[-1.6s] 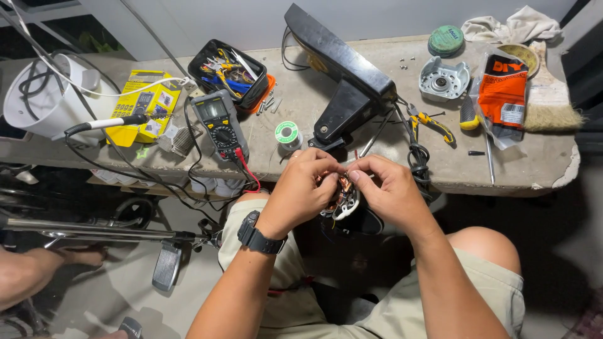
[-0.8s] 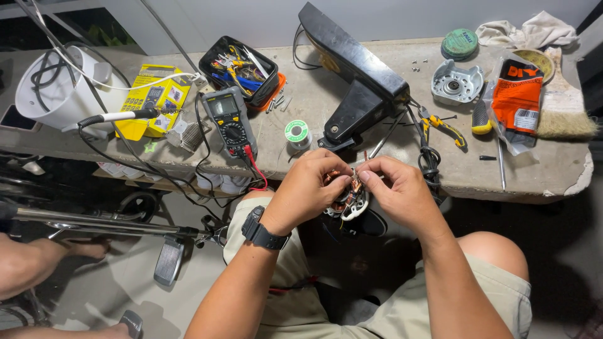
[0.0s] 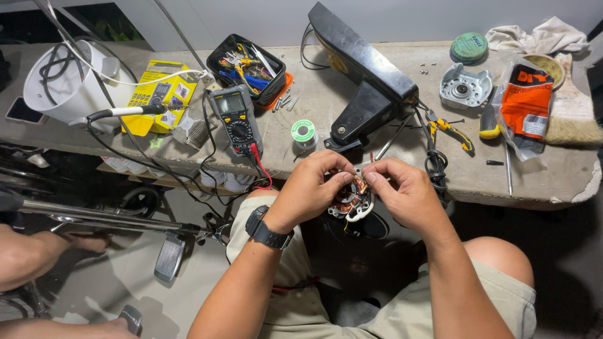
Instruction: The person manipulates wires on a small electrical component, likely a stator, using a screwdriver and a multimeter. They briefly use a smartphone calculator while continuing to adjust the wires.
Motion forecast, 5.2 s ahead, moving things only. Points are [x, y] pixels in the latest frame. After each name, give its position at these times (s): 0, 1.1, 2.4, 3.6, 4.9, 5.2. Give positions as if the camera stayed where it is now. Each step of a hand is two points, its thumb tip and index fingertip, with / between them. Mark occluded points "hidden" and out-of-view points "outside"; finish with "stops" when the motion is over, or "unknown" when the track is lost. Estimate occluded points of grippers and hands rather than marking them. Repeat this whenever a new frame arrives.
fan motor stator with copper windings: [351, 196] [346, 192] [348, 193] [352, 182] stops
left hand: [350, 175]/[352, 173] [345, 173]/[348, 173] [344, 168]/[348, 172] [341, 172]/[347, 173] [330, 180]/[331, 181] [330, 180]/[332, 179]
right hand: [370, 173]/[364, 175] [369, 172]/[363, 173] [365, 165]/[364, 167] [357, 167]/[356, 172] [345, 174]/[343, 172] [343, 176]/[341, 178]

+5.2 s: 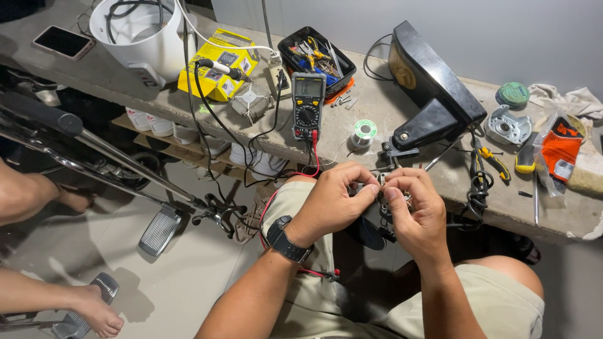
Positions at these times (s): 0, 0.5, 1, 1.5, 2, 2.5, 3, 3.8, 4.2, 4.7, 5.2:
fan motor stator with copper windings: [388, 192] [397, 187] [408, 184] [406, 177] [406, 184] [404, 189] [403, 194] [404, 193] stops
left hand: [375, 188]/[377, 188] [369, 176]/[377, 166] [365, 182]/[372, 178] [389, 192]/[395, 190] [406, 176]/[416, 162] [407, 187]/[410, 185] [408, 189]/[408, 191] [410, 191]/[409, 191] [410, 189]/[411, 189] [420, 202]/[415, 185] [418, 216]/[412, 185]
right hand: [388, 187]/[384, 189] [393, 185]/[385, 203] [374, 196]/[376, 200] [415, 209]/[415, 218] [424, 204]/[422, 206] [428, 187]/[425, 186] [423, 184]/[419, 186] [425, 186]/[418, 186] [443, 179]/[434, 183] [461, 165]/[460, 160] [430, 177]/[422, 169]

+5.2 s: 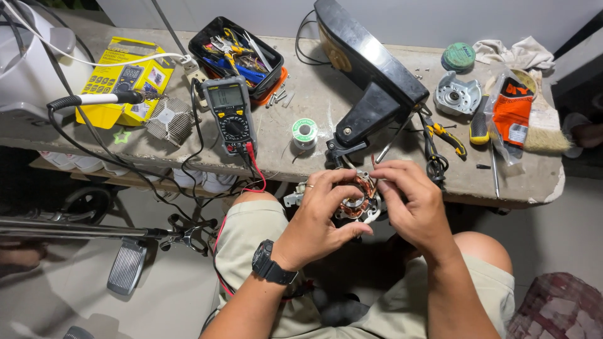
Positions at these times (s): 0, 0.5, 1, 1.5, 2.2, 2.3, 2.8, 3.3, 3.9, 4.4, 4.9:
left hand: [373, 230]/[362, 196] [370, 228]/[359, 195] [370, 228]/[358, 196] [371, 227]/[359, 197] [363, 200]/[359, 194] [358, 196]/[356, 193] [353, 192]/[349, 199] [353, 193]/[350, 201] [370, 190]/[370, 191] [372, 190]/[369, 192] [365, 188]/[362, 193]
right hand: [381, 181]/[370, 174] [386, 185]/[379, 183] [387, 188]/[380, 184] [379, 192]/[376, 186] [377, 189]/[375, 185] [375, 188]/[374, 184] [369, 185]/[368, 182] [370, 185]/[368, 182] [381, 190]/[378, 179] [381, 192]/[384, 172] [388, 189]/[385, 175]

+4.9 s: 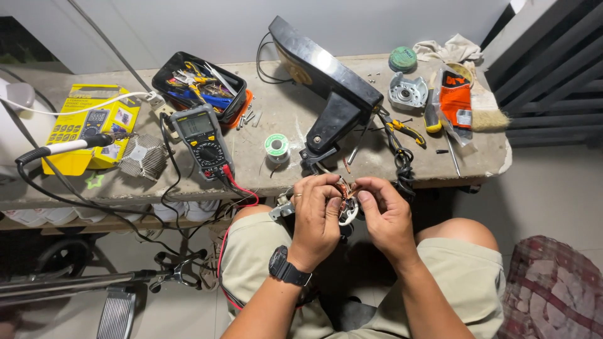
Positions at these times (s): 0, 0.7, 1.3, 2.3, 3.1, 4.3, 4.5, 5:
left hand: [339, 195]/[338, 201] [348, 202]/[343, 193] [349, 199]/[344, 199] [341, 200]/[337, 198] [339, 203]/[333, 201] [332, 200]/[330, 191] [333, 199]/[332, 189] [334, 197]/[334, 187]
right hand: [362, 192]/[357, 180] [346, 197]/[343, 192] [362, 175]/[355, 170] [361, 177]/[354, 173] [359, 177]/[353, 173] [359, 177]/[353, 172] [369, 171]/[361, 166] [343, 189]/[340, 175]

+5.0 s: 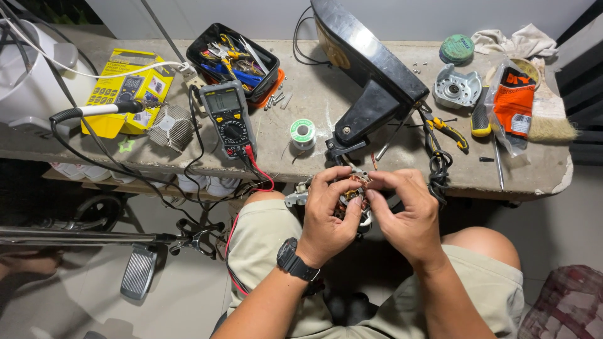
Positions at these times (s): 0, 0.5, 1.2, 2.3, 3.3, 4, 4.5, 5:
fan motor stator with copper windings: [352, 198] [360, 197] [367, 193] [361, 198] [359, 203] [326, 245] stops
left hand: [358, 196]/[360, 186] [356, 198]/[356, 197] [354, 197]/[356, 199] [354, 199]/[355, 203] [359, 201]/[360, 185] [303, 242]/[291, 260] outside/[243, 321] outside
right hand: [369, 189]/[368, 173] [387, 195]/[381, 194] [379, 197]/[375, 193] [380, 201]/[379, 200] [377, 191]/[376, 179] [385, 202]/[389, 211] outside outside/[233, 326]

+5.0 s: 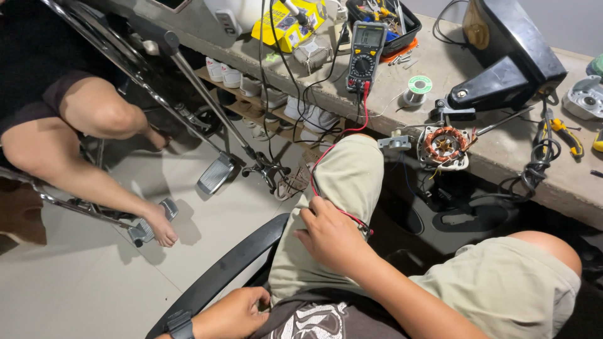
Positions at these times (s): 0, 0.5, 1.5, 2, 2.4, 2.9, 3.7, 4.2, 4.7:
black smartphone with gold edges: hidden hidden [261, 278] [241, 288] [296, 202] [454, 209] [459, 275] [448, 266] [451, 268]
left hand: [270, 315]/[268, 310] [269, 276]/[280, 270] [272, 298]/[263, 284] [226, 304]/[228, 296] [306, 217]/[311, 218] [424, 194]/[456, 181] [452, 246]/[463, 267] [451, 233]/[449, 252] [457, 254]/[464, 254]
right hand: [295, 234]/[308, 223] [300, 225]/[314, 215] [277, 240]/[292, 228] [284, 242]/[287, 224] [352, 185]/[333, 170] [438, 231]/[471, 191] [476, 284]/[457, 267] [474, 281]/[447, 255] [482, 284]/[456, 254]

